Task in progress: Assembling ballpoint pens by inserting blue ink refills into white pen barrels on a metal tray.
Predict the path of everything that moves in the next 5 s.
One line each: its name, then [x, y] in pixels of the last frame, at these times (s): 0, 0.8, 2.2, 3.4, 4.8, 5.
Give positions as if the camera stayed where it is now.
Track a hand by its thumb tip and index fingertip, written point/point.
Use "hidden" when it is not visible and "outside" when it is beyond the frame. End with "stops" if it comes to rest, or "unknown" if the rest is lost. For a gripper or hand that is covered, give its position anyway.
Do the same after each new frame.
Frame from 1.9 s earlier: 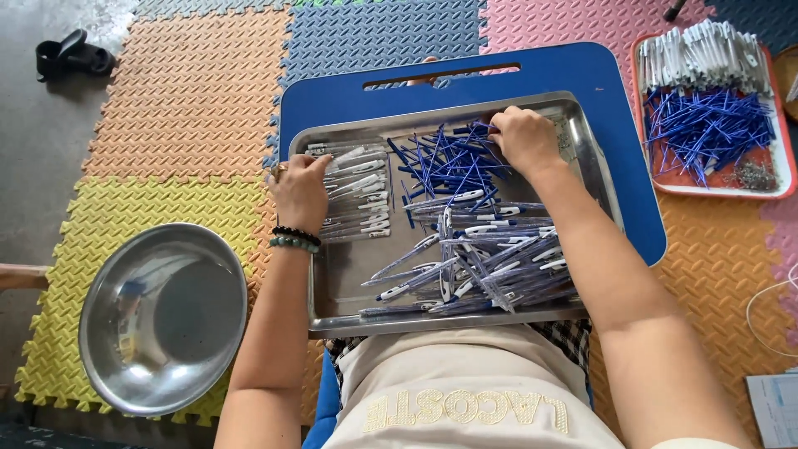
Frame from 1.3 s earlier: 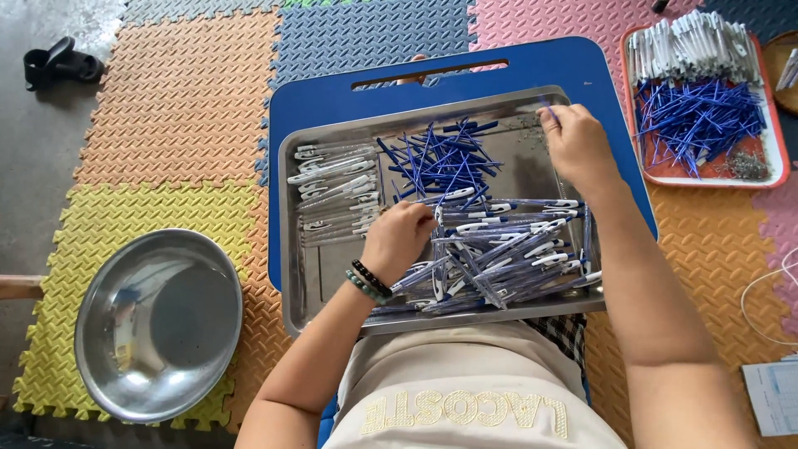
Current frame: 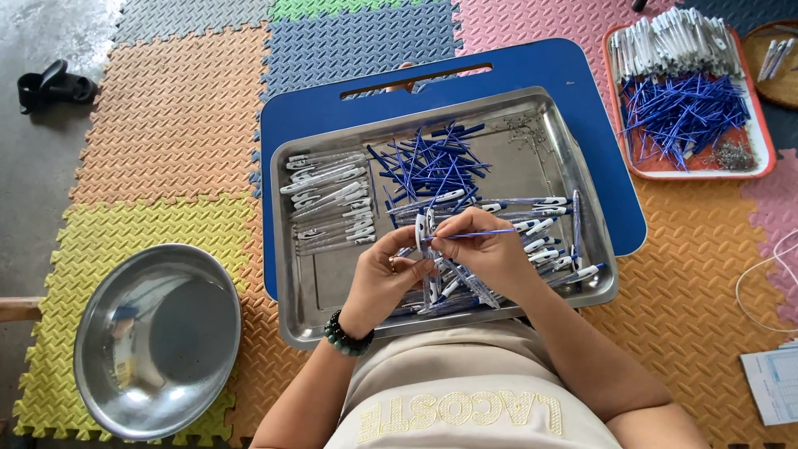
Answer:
thin blue ink refill: [476, 233] [472, 262] [496, 149] [423, 219] [562, 132] [564, 137]
clear pen with white clip: [421, 253] [418, 256] [409, 287] [372, 283] [397, 259] [398, 257]
left hand: [431, 264]/[423, 230] [428, 266]/[414, 233] [414, 289]/[413, 257] [374, 267]/[387, 260] [394, 301]/[389, 290] [389, 276]/[395, 262]
right hand: [436, 245]/[445, 238] [426, 257]/[441, 258] [453, 140]/[448, 149] [425, 226]/[411, 222] [542, 141]/[539, 145] [537, 147]/[535, 152]

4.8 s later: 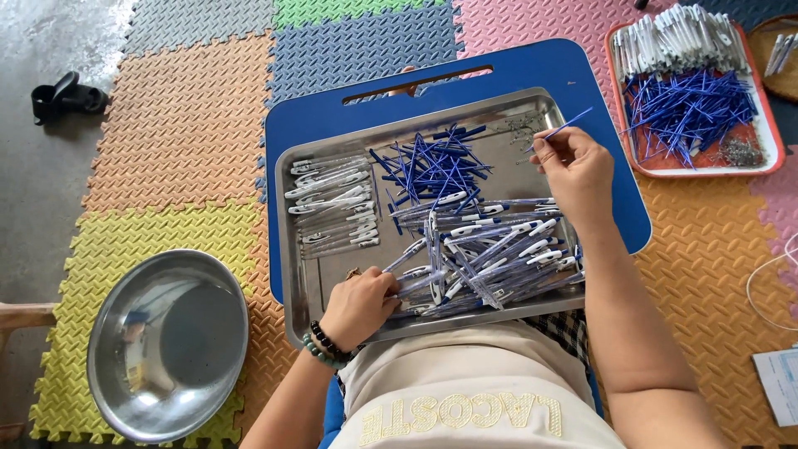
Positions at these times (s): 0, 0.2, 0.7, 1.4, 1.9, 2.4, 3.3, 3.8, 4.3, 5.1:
thin blue ink refill: [559, 130] [561, 135] [460, 216] [453, 249] [448, 275] [428, 215] [424, 220] [421, 223] [423, 227] [417, 250]
clear pen with white clip: hidden [401, 269] [402, 265] [415, 266] [412, 263] [410, 270] [404, 272] [373, 273] [365, 275] [363, 244]
left hand: [396, 303]/[391, 292] [389, 278]/[396, 264] [385, 247]/[386, 234] [409, 263]/[405, 229] [408, 260]/[402, 230] [405, 260]/[404, 230] [401, 256]/[407, 232] [379, 249]/[384, 250] [376, 250]/[381, 254] [383, 247]/[386, 246]
right hand: [539, 140]/[536, 144] [533, 146]/[532, 151] [435, 232]/[440, 224] [418, 259]/[424, 253] [413, 261]/[413, 256] [423, 202]/[428, 191] [437, 199]/[421, 203] [426, 220]/[410, 220] [434, 216]/[421, 220] [417, 240]/[406, 245]

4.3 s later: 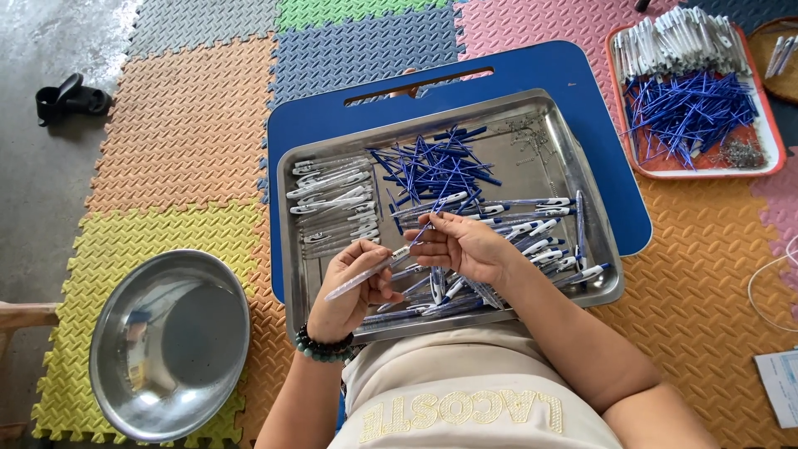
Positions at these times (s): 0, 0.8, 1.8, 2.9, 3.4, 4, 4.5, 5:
thin blue ink refill: [425, 226] [419, 249] hidden outside [521, 130] [425, 214] [449, 213] [446, 222]
clear pen with white clip: [368, 273] [365, 242] [576, 149] [586, 1] [438, 205] [381, 238] [412, 244] [421, 239]
left hand: [379, 249]/[384, 252] [386, 246]/[388, 245] [363, 207]/[352, 179] [371, 218]/[353, 190] [414, 225]/[422, 199] [365, 206]/[383, 197] [412, 237]/[419, 221] [418, 242]/[423, 222]
right hand: [437, 215]/[423, 219] [420, 239]/[409, 243] [576, 175]/[585, 173] [596, 25]/[621, 7] [438, 218]/[438, 205] [450, 196]/[424, 203] [455, 200]/[442, 214] [433, 231]/[434, 223]

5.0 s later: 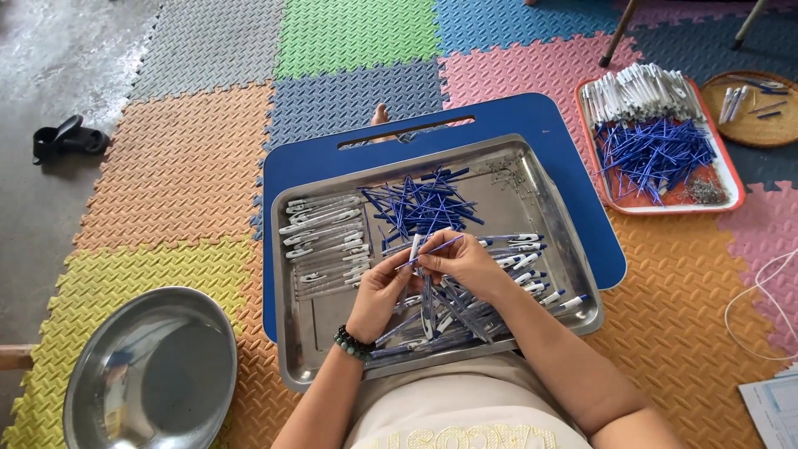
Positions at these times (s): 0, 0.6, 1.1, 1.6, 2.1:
thin blue ink refill: [433, 251] [432, 247] [534, 183] [567, 220] [567, 233]
right hand: [420, 259]/[422, 251] [421, 258]/[422, 248] [527, 180]/[528, 184] [557, 216]/[558, 218] [560, 232]/[562, 235]

